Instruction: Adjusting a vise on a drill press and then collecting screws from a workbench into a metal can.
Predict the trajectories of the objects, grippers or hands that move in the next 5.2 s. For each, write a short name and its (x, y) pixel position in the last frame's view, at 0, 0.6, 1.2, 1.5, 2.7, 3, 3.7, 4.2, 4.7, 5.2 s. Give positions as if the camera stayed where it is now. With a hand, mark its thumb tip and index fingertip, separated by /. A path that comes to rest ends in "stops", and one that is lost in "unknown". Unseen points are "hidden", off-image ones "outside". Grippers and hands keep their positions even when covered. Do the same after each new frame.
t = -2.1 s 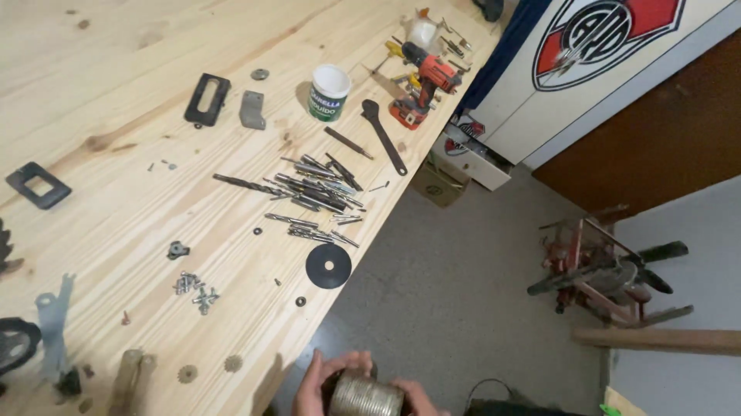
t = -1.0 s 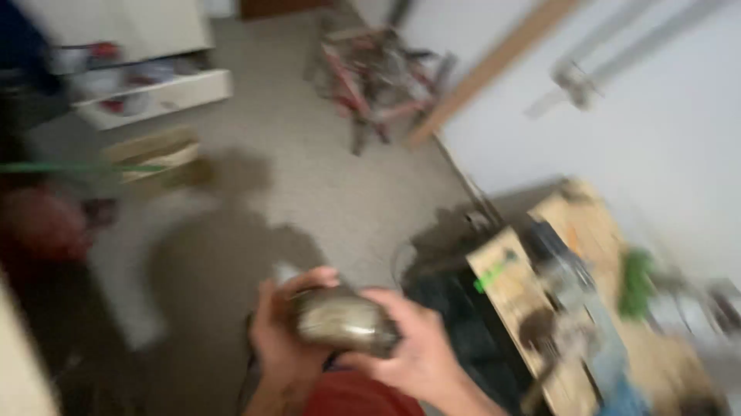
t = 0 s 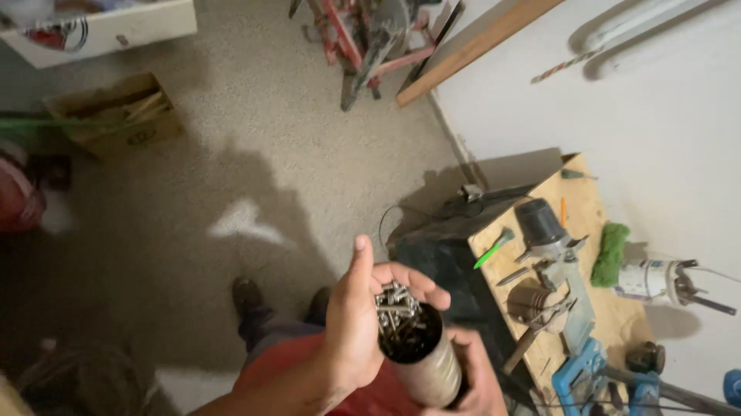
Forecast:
ribbed metal can: (421, 356) (404, 411) outside (397, 415) (278, 256) (242, 175) outside outside outside outside
bunch of screws: (398, 312) (402, 369) (398, 380) (397, 373) (263, 251) (202, 174) hidden hidden hidden outside
left hand: (361, 238)/(432, 290) (391, 284)/(450, 365) (391, 299)/(443, 366) (388, 293)/(448, 377) (222, 218)/(276, 226) (151, 129)/(226, 134) outside outside outside outside
right hand: (422, 413)/(439, 334) (435, 387)/(442, 406) (411, 389)/(406, 371) (470, 375)/(463, 381) unknown

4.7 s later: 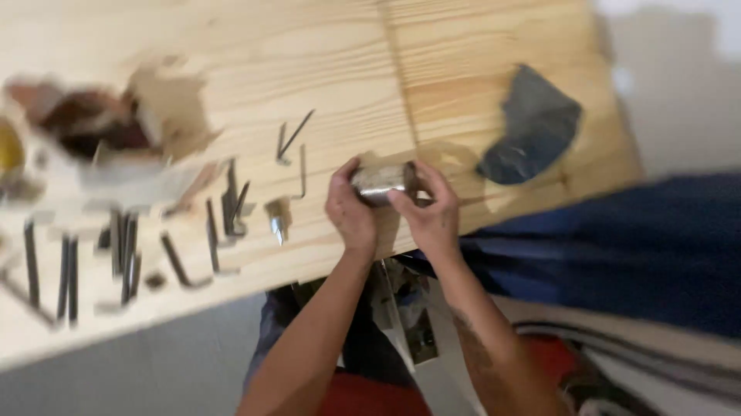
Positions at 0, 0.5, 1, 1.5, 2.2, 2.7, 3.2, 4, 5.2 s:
ribbed metal can: (383, 184) (391, 181) (438, 147) (460, 124) (457, 101) (462, 98) (460, 100) (458, 99) (458, 93)
bunch of screws: hidden (354, 179) (372, 182) (367, 186) (371, 183) stops
small round metal part: hidden (429, 198) hidden hidden (476, 136) (468, 134) (464, 134) stops
left hand: (337, 177)/(359, 160) (397, 219)/(340, 175) (404, 211)/(341, 174) (374, 252)/(376, 233) (350, 195)/(349, 186) (363, 204)/(367, 191) (374, 216)/(365, 195) (339, 193)/(313, 165) (386, 211)/(377, 186)
right hand: (388, 192)/(413, 164) (392, 188)/(421, 150) (454, 153)/(479, 132) (456, 138)/(466, 136) (445, 119)/(482, 97) (434, 124)/(471, 105) (433, 120)/(461, 114) (430, 119)/(464, 99) (440, 119)/(464, 106)

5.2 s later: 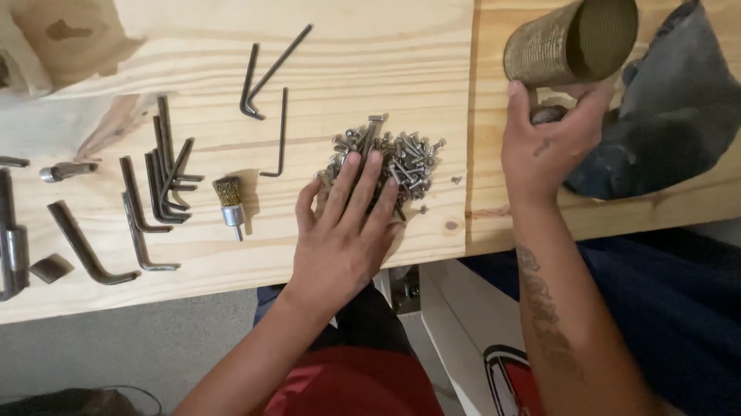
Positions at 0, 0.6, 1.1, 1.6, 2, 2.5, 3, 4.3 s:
ribbed metal can: (570, 42) (561, 64) (561, 61) (572, 46) (571, 45) (575, 44) (571, 50) (572, 50)
bunch of screws: (388, 164) (380, 165) (384, 172) (384, 177) (382, 179) (385, 178) (383, 178) (409, 184)
left hand: (400, 218)/(394, 181) (406, 222)/(405, 199) (398, 263)/(402, 237) (375, 283)/(394, 252) (367, 298)/(385, 266) (402, 281)/(418, 249) (444, 247)/(432, 202) (391, 167)/(389, 173)
right hand: (520, 81)/(572, 71) (521, 80)/(615, 67) (525, 79)/(615, 67) (526, 86)/(594, 71) (528, 86)/(562, 97) (530, 89)/(564, 99) (531, 89)/(565, 95) (526, 91)/(561, 92)

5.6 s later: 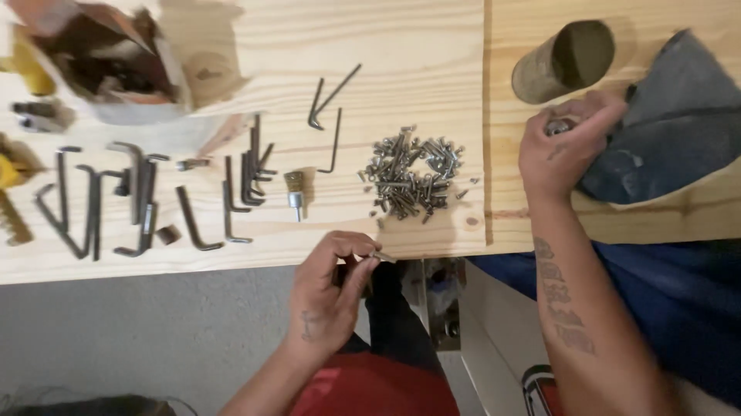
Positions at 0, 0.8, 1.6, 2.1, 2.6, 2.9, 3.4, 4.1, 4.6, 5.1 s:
small round metal part: (559, 126) outside outside outside outside hidden hidden hidden hidden hidden
single screw: (382, 257) hidden hidden outside hidden hidden hidden outside outside hidden
left hand: (374, 258)/(371, 252) outside outside outside outside outside outside outside outside outside
right hand: (561, 111)/(581, 106) outside outside outside outside outside outside outside outside outside

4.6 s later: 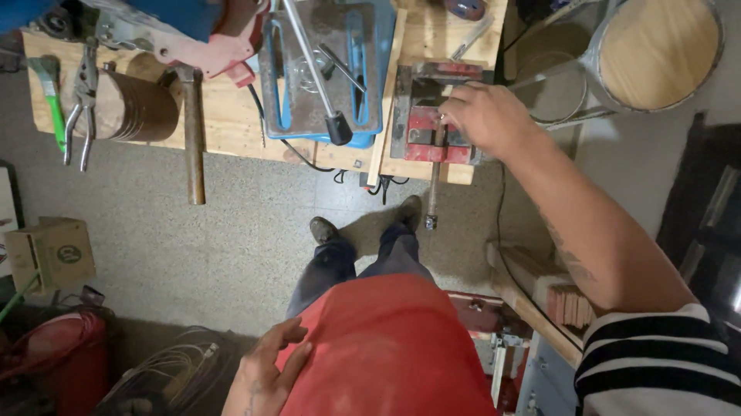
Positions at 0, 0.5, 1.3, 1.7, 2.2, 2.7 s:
right hand: (456, 118)/(451, 119) (427, 125)/(460, 116) (433, 124)/(462, 129) (427, 120)/(468, 135) (459, 123)/(457, 121) (454, 124)/(448, 114)

